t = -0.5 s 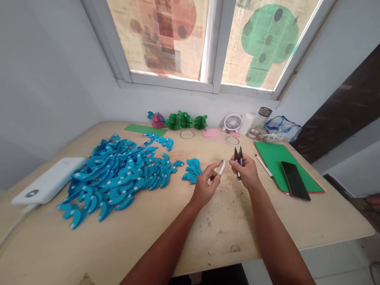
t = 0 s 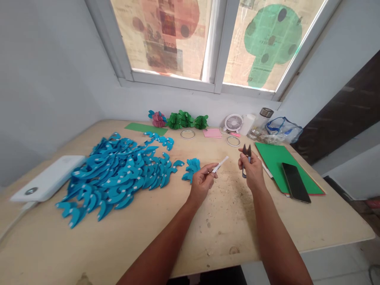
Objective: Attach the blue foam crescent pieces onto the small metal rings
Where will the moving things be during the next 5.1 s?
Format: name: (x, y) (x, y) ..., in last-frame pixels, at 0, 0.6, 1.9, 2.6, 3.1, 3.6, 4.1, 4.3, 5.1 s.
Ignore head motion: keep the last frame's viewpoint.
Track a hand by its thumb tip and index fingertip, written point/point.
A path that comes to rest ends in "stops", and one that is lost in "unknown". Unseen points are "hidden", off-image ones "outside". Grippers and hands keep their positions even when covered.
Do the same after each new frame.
blue-handled thread snips: (246, 160) (230, 161) (231, 163) (230, 163) (231, 163) (229, 164) stops
right hand: (240, 154)/(238, 150) (230, 161)/(221, 164) (225, 164)/(222, 166) (225, 165)/(222, 168) (225, 164)/(223, 167) (223, 166)/(221, 167) (223, 166)/(222, 168) (223, 165)/(223, 168) (220, 167)/(220, 169)

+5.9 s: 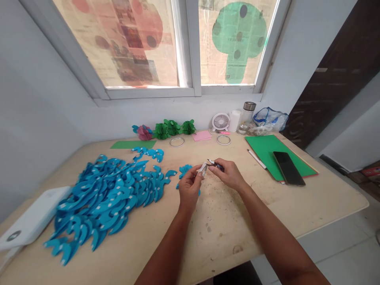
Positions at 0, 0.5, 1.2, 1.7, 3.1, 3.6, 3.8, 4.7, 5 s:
thin white tape roll: (202, 169) (202, 170) (203, 169) (203, 169) (222, 171) stops
blue-handled thread snips: (216, 165) (215, 167) (216, 166) (215, 165) (220, 162) (206, 172) (204, 174) (205, 178) (205, 179)
left hand: (203, 173)/(202, 167) (204, 173)/(202, 166) (205, 174)/(204, 167) (204, 175)/(203, 166) (210, 178)/(213, 173) (195, 172)/(195, 168) (194, 172)/(195, 171) (196, 178)/(193, 165) (196, 178)/(195, 166)
right hand: (210, 169)/(211, 170) (209, 169)/(209, 173) (210, 167)/(213, 172) (211, 165)/(215, 170) (216, 164)/(220, 165) (203, 176)/(208, 173) (201, 179)/(206, 175) (201, 182)/(205, 177) (201, 182)/(205, 177)

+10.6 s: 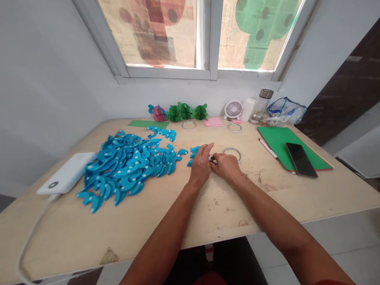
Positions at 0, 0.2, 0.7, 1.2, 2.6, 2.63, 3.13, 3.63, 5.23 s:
blue-handled thread snips: (214, 160) (214, 160) (216, 160) (219, 157) (226, 160) stops
left hand: (207, 160)/(213, 144) (207, 159)/(213, 144) (206, 160)/(210, 141) (204, 160)/(198, 139) (199, 155)/(191, 141) (199, 155)/(192, 142) (202, 157)/(198, 143) (199, 159)/(192, 144) unknown
right hand: (210, 163)/(214, 162) (210, 163)/(214, 163) (210, 162)/(214, 162) (215, 159)/(220, 158) (211, 160)/(209, 159) (211, 159)/(209, 158) (210, 159)/(210, 162) (208, 165)/(205, 154) (206, 165)/(201, 154)

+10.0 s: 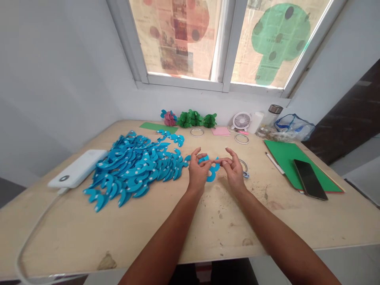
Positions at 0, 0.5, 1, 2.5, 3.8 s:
left hand: (213, 161)/(201, 149) (215, 167)/(209, 149) (211, 167)/(206, 148) (214, 167)/(214, 151) (212, 163)/(215, 159)
right hand: (223, 161)/(226, 149) (223, 161)/(227, 149) (226, 159)/(223, 158) (221, 163)/(220, 165) (221, 162)/(218, 164)

